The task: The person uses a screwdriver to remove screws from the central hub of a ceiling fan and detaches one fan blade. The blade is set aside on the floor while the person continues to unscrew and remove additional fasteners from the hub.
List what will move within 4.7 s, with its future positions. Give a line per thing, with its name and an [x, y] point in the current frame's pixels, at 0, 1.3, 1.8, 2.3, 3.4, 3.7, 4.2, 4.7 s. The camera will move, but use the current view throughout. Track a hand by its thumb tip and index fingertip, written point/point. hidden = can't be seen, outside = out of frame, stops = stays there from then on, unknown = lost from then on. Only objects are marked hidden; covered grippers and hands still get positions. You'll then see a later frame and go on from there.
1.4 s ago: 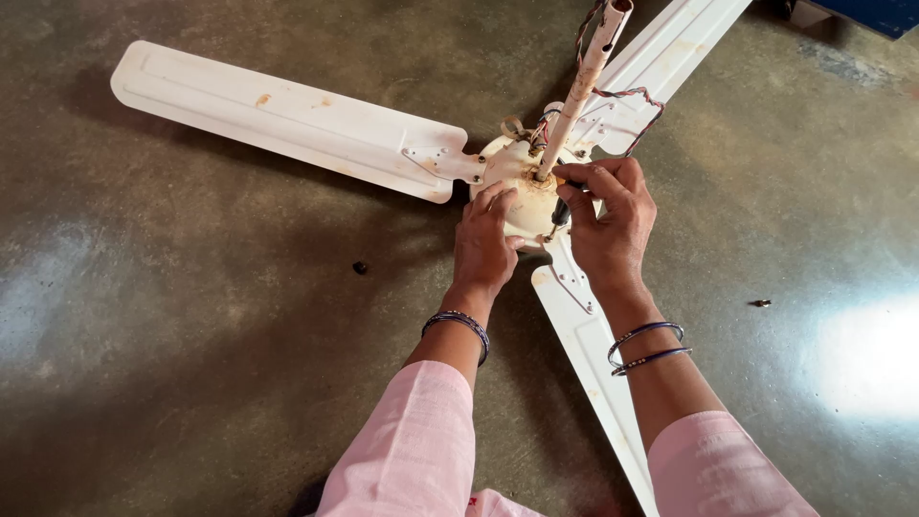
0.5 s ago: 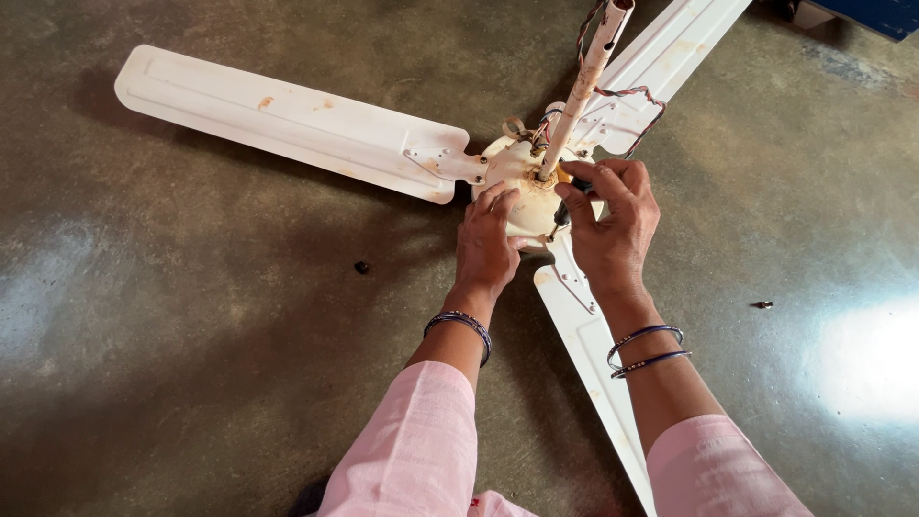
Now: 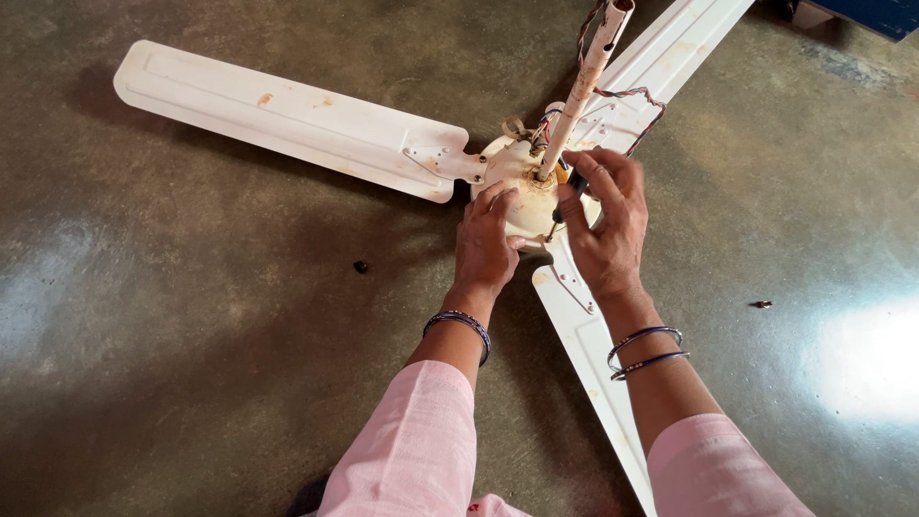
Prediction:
right hand: [561, 189]/[569, 160] [594, 187]/[579, 162] [566, 186]/[575, 164] [584, 191]/[581, 151] [566, 184]/[575, 169] [592, 186]/[576, 162] [572, 185]/[578, 166] [574, 188]/[566, 158]

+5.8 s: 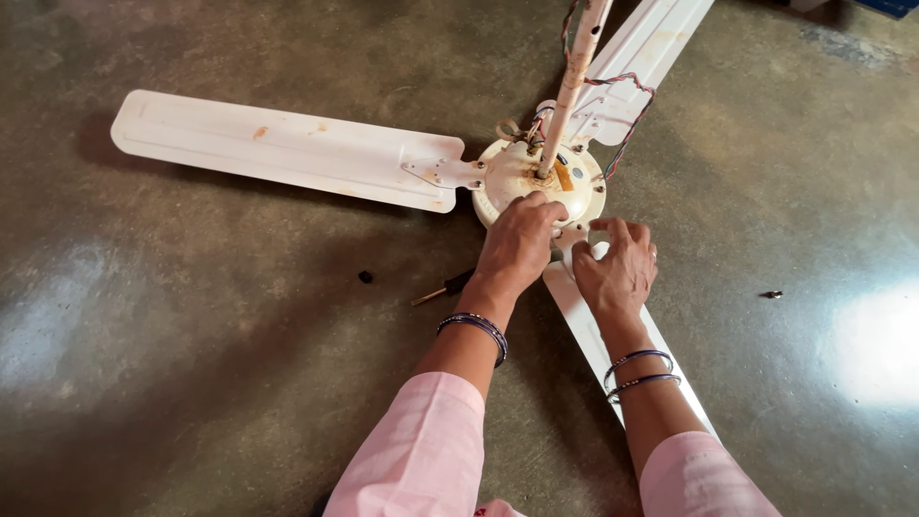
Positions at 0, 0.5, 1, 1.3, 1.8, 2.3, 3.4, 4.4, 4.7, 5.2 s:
small dark screw: [556, 231] [553, 233] [550, 235] [549, 235] hidden hidden [571, 216] [571, 212] [611, 213] [765, 282]
left hand: [541, 228]/[561, 215] [555, 229]/[559, 223] [548, 214]/[538, 226] [532, 207]/[532, 214] [553, 234]/[543, 227] [553, 214]/[553, 217] [554, 220]/[561, 197] [560, 222]/[567, 179] [593, 222]/[604, 191] [678, 266]/[696, 250]
right hand: [579, 244]/[591, 228] [554, 263]/[586, 240] [550, 265]/[584, 242] [548, 266]/[582, 242] [550, 266]/[582, 245] [568, 241]/[586, 218] [580, 218]/[576, 211] [575, 220]/[578, 206] [619, 218]/[620, 212] [773, 286]/[773, 284]

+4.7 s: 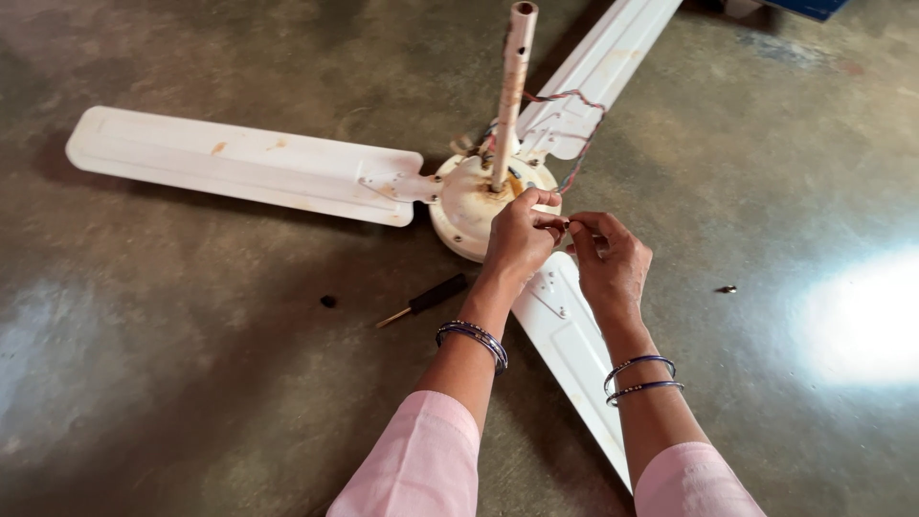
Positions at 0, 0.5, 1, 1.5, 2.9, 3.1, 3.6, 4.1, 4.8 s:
white fan blade: [590, 381] [590, 381] [590, 381] [590, 381] [866, 262] [865, 248] [839, 241] [828, 245] [849, 251]
small dark screw: [567, 223] [738, 274] [744, 271] [787, 259] stops
left hand: [552, 232]/[561, 201] [640, 270]/[657, 253] [636, 270]/[649, 256] [617, 246]/[632, 230] [762, 256]/[732, 229] [766, 253]/[747, 227] [760, 245]/[738, 220] [765, 234]/[739, 223] [584, 205]/[578, 183]
right hand: [575, 227]/[577, 220] [733, 285]/[733, 283] [734, 289]/[736, 287] [638, 278]/[622, 282] [794, 165]/[784, 170] [800, 175]/[811, 184] [792, 189]/[791, 184] [778, 201]/[774, 201] [675, 164]/[673, 142]

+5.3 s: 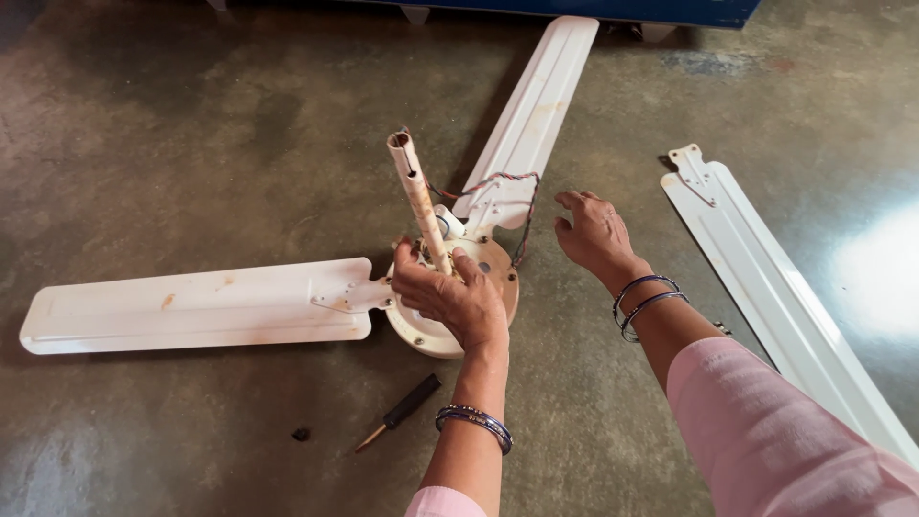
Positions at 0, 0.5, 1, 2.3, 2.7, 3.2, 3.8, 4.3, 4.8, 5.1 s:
white ceiling fan with hub and downrod: [451, 294] [456, 290] [451, 295] [441, 298] [430, 299] [425, 293] [425, 290] [419, 287] stops
left hand: [456, 257]/[409, 244] [452, 244]/[442, 235] [453, 246]/[443, 242] [553, 288]/[555, 284] [501, 281]/[506, 250] [471, 255]/[473, 231] [484, 281]/[487, 258] [404, 312]/[414, 281] [455, 295]/[410, 282] [432, 300]/[410, 279]
right hand: [560, 223]/[559, 198] [540, 168]/[533, 171] [563, 194]/[547, 202] [650, 261]/[655, 246] [593, 245]/[595, 231] [569, 280]/[574, 262] [560, 330]/[574, 315] [553, 352]/[558, 319] [461, 325]/[468, 295] [442, 334]/[441, 314]

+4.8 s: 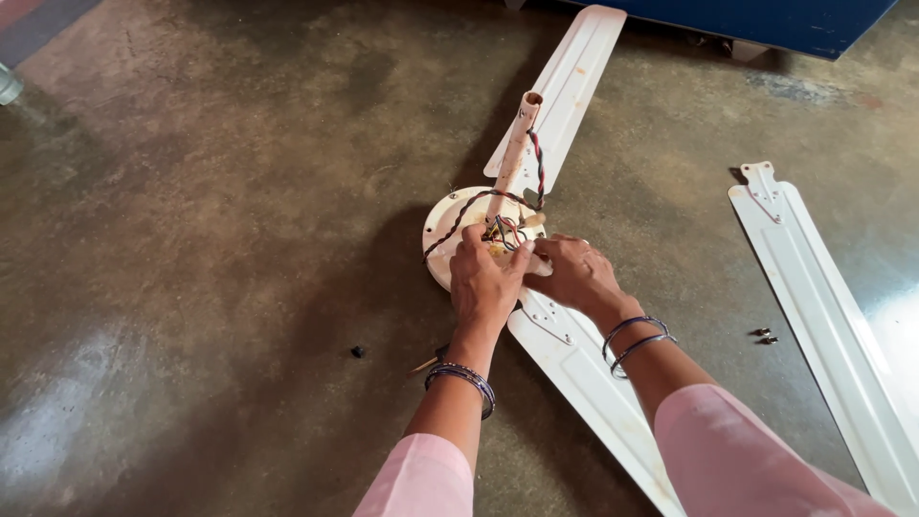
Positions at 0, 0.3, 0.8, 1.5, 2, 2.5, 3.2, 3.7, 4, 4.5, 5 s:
black-handled screwdriver: [438, 356] [438, 356] [438, 356] [438, 356] [438, 356] [447, 354] [449, 335] [559, 269] [538, 262] [522, 263] [530, 254]
left hand: [525, 249]/[485, 231] [500, 251]/[481, 232] [460, 231]/[460, 221] [445, 227]/[457, 198] [448, 258]/[435, 192] [427, 275]/[429, 250] [431, 268]/[437, 244] [518, 219]/[489, 185] [508, 215]/[500, 202] [504, 224]/[502, 200] [499, 226]/[503, 202]
right hand: [521, 281]/[530, 257] [503, 286]/[502, 270] [508, 299]/[511, 290] [527, 311]/[531, 300] [525, 295]/[528, 287] [470, 347]/[462, 328] [480, 329]/[471, 307] [566, 275]/[581, 265] [554, 270]/[568, 264] [555, 268]/[556, 262] [562, 262]/[568, 256]

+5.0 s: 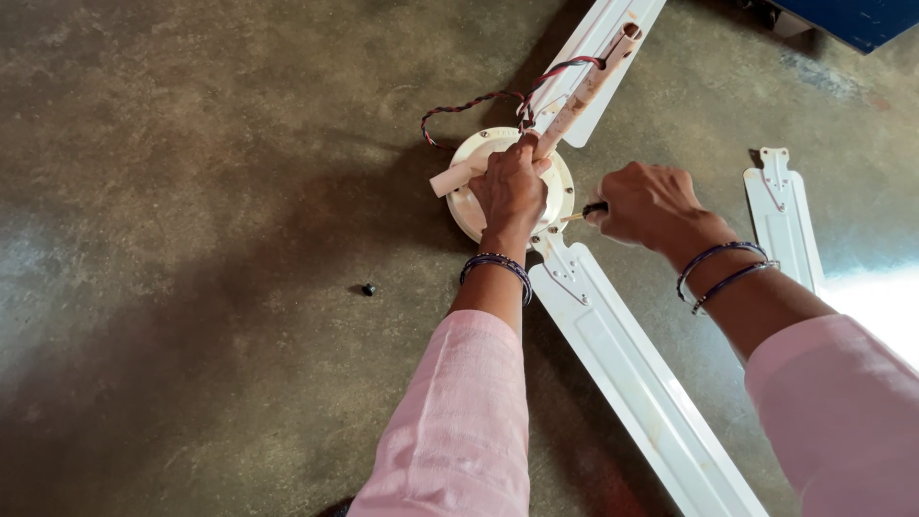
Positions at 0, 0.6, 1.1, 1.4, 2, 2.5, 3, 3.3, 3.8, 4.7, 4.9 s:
black-handled screwdriver: [592, 211] [561, 223] [569, 227] [573, 230] [582, 234] [560, 227] [567, 225] [572, 224] [579, 221] [569, 213] [552, 207]
right hand: [597, 223]/[601, 217] [572, 231]/[578, 222] [563, 217]/[574, 201] [565, 215]/[579, 197] [570, 244]/[596, 244] [574, 231]/[586, 222] [563, 218]/[578, 206] [559, 220]/[582, 204] [567, 222]/[588, 215] [608, 134]/[597, 176] [571, 127]/[562, 170]

